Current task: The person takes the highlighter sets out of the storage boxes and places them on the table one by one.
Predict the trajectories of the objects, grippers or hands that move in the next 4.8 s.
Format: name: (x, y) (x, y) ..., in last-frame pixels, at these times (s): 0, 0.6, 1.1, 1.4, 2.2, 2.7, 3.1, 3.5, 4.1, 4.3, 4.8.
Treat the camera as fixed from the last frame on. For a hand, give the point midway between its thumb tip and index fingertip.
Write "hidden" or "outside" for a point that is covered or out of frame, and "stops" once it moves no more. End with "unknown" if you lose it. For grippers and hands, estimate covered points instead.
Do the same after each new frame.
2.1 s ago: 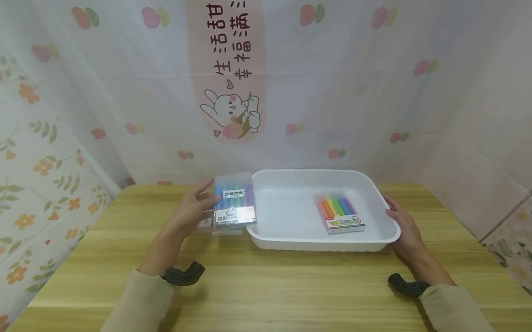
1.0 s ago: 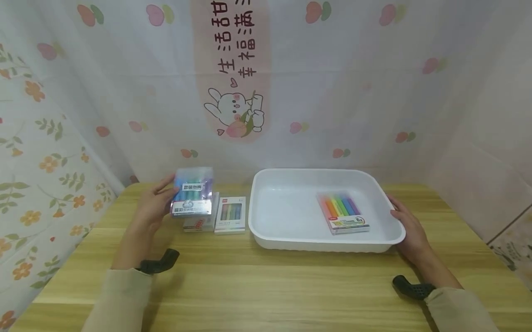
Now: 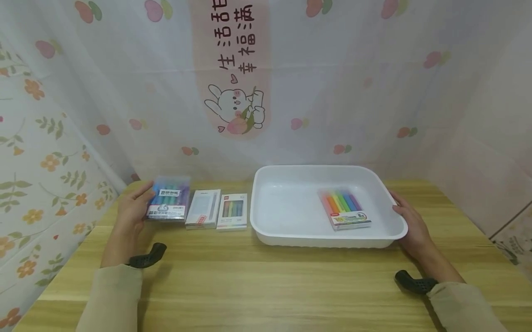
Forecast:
clear pack of blue and purple highlighters: (170, 198) (170, 205) (173, 207) stops
left hand: (156, 186) (157, 193) (160, 194) (165, 197) (169, 199) (169, 199) (169, 200) (169, 201) (170, 201) (170, 200) (171, 194)

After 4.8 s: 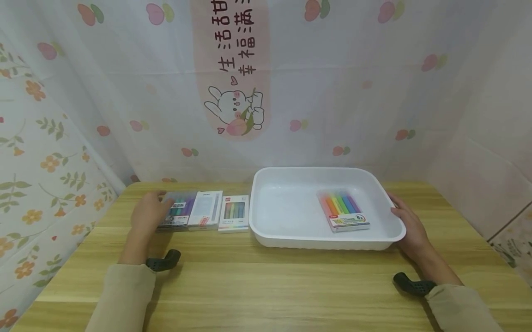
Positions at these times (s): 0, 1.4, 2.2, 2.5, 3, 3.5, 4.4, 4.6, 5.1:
left hand: (171, 195) (258, 170) (296, 174) (305, 175) (316, 176) (327, 180) (333, 191) (333, 197) (330, 193)

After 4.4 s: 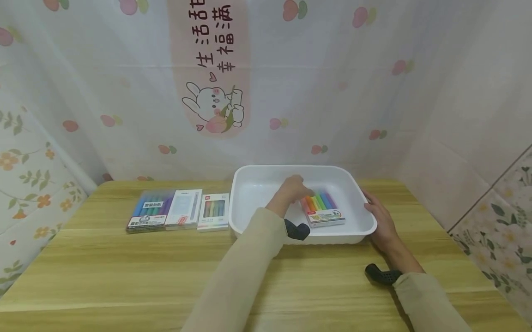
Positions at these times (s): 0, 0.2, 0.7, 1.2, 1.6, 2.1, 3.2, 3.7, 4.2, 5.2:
clear pack of rainbow highlighters: (321, 207) (321, 207) (322, 207) (325, 209) (325, 209) (326, 207) (311, 200) (310, 199) (298, 195) (253, 197)
left hand: (312, 188) (311, 195) (309, 191) (309, 199) (310, 200) (313, 201) (303, 179) (302, 178) (289, 173) (243, 175)

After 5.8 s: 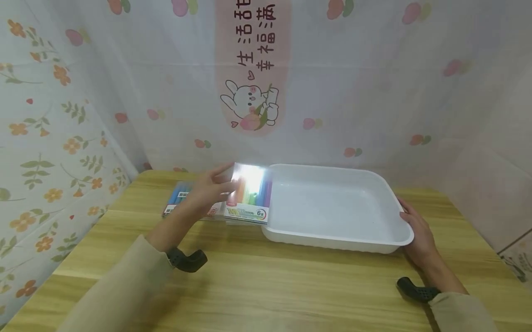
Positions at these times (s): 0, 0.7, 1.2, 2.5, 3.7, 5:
clear pack of rainbow highlighters: (249, 193) (210, 185) (182, 179) (149, 188) (155, 196) (157, 197)
left hand: (238, 173) (196, 169) (170, 165) (138, 172) (149, 183) (153, 186)

